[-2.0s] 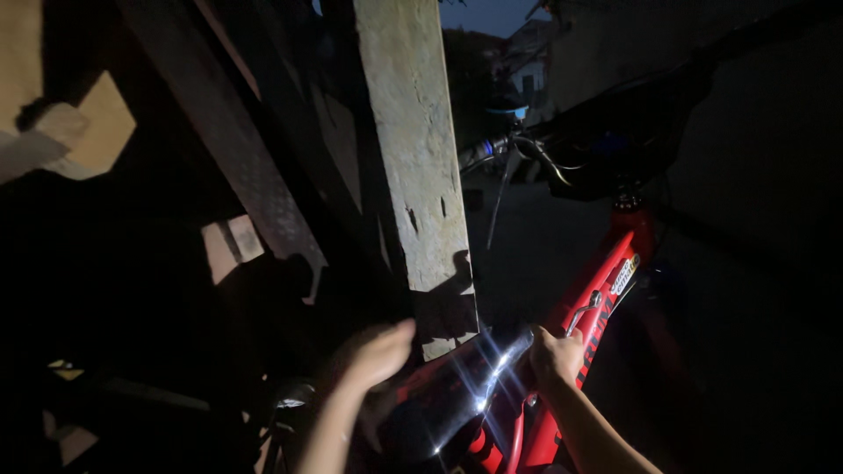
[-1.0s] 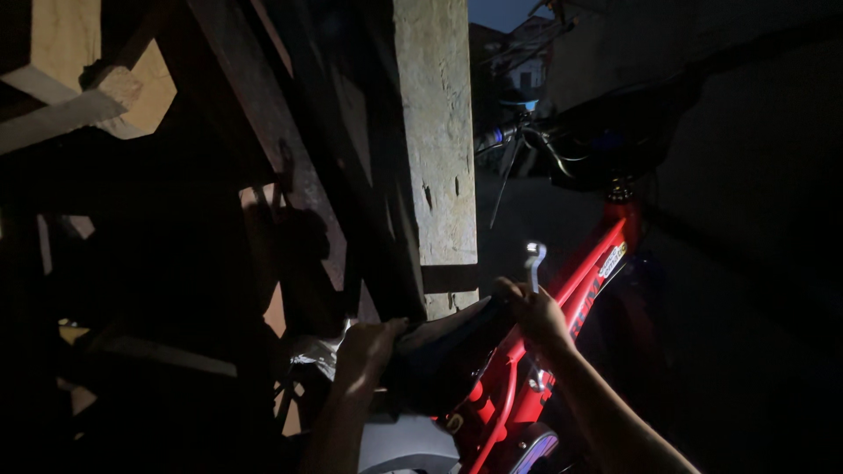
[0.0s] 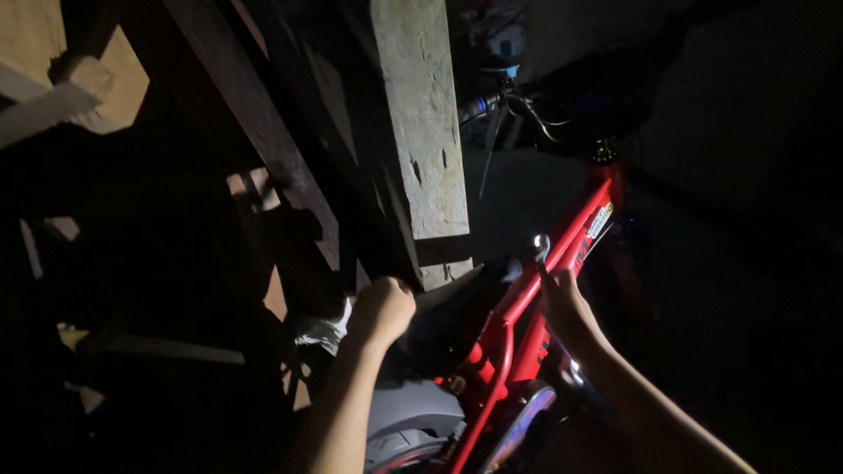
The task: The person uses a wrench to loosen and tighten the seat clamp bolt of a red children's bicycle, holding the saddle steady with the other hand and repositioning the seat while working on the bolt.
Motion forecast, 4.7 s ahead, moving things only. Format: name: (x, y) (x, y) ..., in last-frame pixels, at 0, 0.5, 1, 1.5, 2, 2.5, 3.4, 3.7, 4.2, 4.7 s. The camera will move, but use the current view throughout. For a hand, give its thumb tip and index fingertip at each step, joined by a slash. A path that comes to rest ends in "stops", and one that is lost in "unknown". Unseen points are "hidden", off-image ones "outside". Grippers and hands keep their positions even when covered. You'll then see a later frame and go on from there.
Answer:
metal ring wrench: (556, 305) (547, 345) (522, 322) (513, 307) (515, 296) (504, 302) (503, 296) (505, 308) (502, 295) (500, 297)
left hand: (408, 289)/(402, 293) (440, 289)/(396, 287) (438, 290)/(394, 286) (442, 285)/(397, 280) (440, 282)/(397, 278) (436, 282)/(393, 275) (424, 289)/(403, 297) (424, 292)/(400, 291) (424, 286)/(404, 298) (422, 285)/(403, 301)
right hand: (542, 277)/(547, 289) (539, 371)/(511, 356) (506, 339)/(489, 331) (489, 328)/(479, 326) (484, 325)/(473, 316) (478, 328)/(464, 324) (479, 320)/(465, 319) (477, 329)/(465, 319) (478, 315)/(469, 307) (474, 314)/(458, 311)

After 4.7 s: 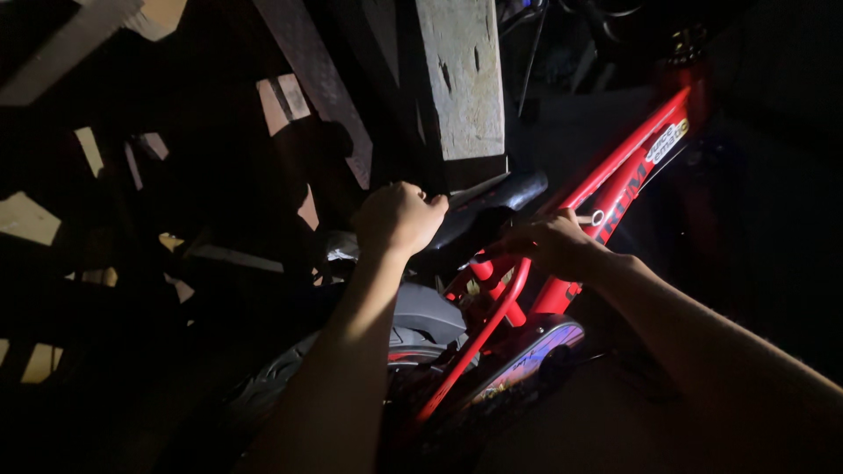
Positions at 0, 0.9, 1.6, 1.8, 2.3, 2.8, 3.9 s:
metal ring wrench: (543, 234) (558, 256) (585, 291) (621, 290) (598, 279) (571, 267) (578, 265)
right hand: (509, 250)/(492, 244) (521, 269)/(501, 261) (565, 273)/(568, 280) (602, 263)/(606, 286) (565, 247)/(568, 256) (552, 273)/(549, 261) (552, 240)/(550, 252)

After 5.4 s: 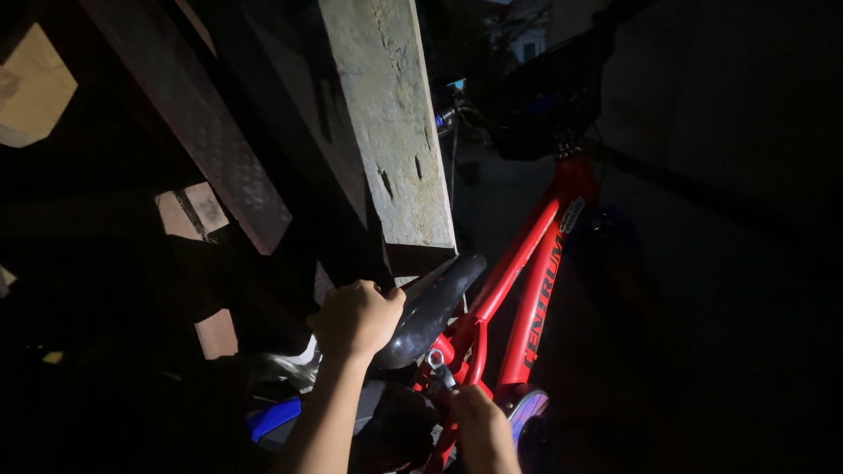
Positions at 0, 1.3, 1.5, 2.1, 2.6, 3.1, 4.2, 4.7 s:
metal ring wrench: (461, 406) (459, 406) (454, 403) (450, 410) (450, 404) (452, 404) (499, 342) (495, 355)
right hand: (457, 401)/(450, 400) (443, 386)/(437, 392) (440, 385)/(432, 381) (437, 397)/(431, 392) (439, 381)/(430, 386) (438, 389)/(432, 388) (467, 349)/(461, 340) (468, 355)/(465, 350)

